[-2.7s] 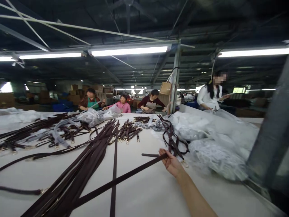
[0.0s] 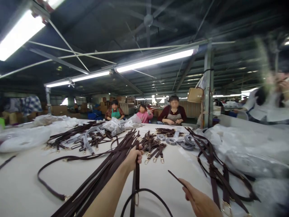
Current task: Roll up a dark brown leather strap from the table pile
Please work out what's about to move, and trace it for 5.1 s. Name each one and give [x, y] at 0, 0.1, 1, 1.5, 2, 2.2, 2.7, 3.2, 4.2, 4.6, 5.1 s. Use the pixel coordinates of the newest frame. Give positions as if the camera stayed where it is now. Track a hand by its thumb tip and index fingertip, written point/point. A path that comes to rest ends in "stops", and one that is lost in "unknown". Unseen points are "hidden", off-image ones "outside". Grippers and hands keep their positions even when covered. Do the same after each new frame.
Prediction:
long dark brown leather strap: [151, 192] [143, 193] [126, 196] [110, 208] [118, 196] [122, 196] [125, 193] [102, 199] [106, 197] [106, 197] [108, 195]
short brown strap with gold buckle: [137, 175] [131, 175] outside outside outside outside outside outside outside outside outside
left hand: [143, 149]/[143, 148] [136, 148]/[138, 148] outside/[115, 208] outside [75, 207]/[97, 197] outside/[109, 205] outside outside outside outside outside
right hand: [185, 190]/[178, 181] [181, 190]/[174, 178] [122, 196]/[118, 196] [112, 214]/[114, 207] outside/[113, 201] outside/[110, 205] outside [132, 187]/[125, 194] [123, 200]/[119, 208] [121, 200]/[119, 206] outside/[108, 213]

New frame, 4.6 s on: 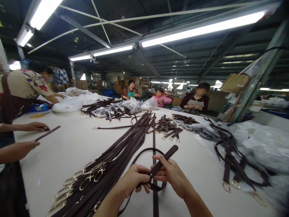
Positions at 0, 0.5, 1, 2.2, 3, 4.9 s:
long dark brown leather strap: [145, 150] [148, 149] [147, 147] [160, 148] [153, 146] [148, 146]
short brown strap with gold buckle: [143, 183] [143, 169] [132, 170] [143, 184] [148, 175] hidden
left hand: [151, 181]/[156, 178] [148, 170]/[150, 170] [137, 162]/[144, 164] [160, 182]/[163, 178] [154, 182]/[159, 172] [23, 122]/[16, 135]
right hand: [158, 154]/[154, 158] [152, 164]/[149, 159] [147, 172]/[142, 167] [147, 177]/[139, 169] [157, 168]/[158, 168] unknown

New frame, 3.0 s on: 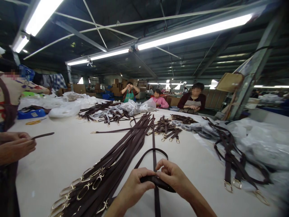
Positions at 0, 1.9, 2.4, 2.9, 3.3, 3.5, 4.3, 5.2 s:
short brown strap with gold buckle: [148, 180] hidden hidden [147, 175] [146, 173] [146, 174] [143, 173] [140, 168]
left hand: [155, 188]/[159, 176] [16, 131]/[8, 144] [4, 136]/[13, 148] [152, 179]/[150, 170] [151, 179]/[150, 170] [151, 178]/[149, 171] [147, 178]/[149, 172] [140, 168]/[138, 166]

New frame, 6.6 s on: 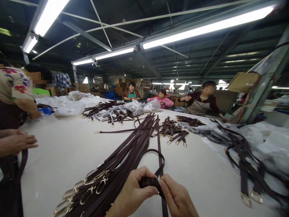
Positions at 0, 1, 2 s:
long dark brown leather strap: [154, 151] [154, 150] [160, 147]
left hand: [157, 193]/[156, 184] [158, 191]/[155, 182] [160, 182]/[148, 188]
right hand: [159, 183]/[162, 194] [158, 181]/[166, 195] [157, 193]/[154, 184]

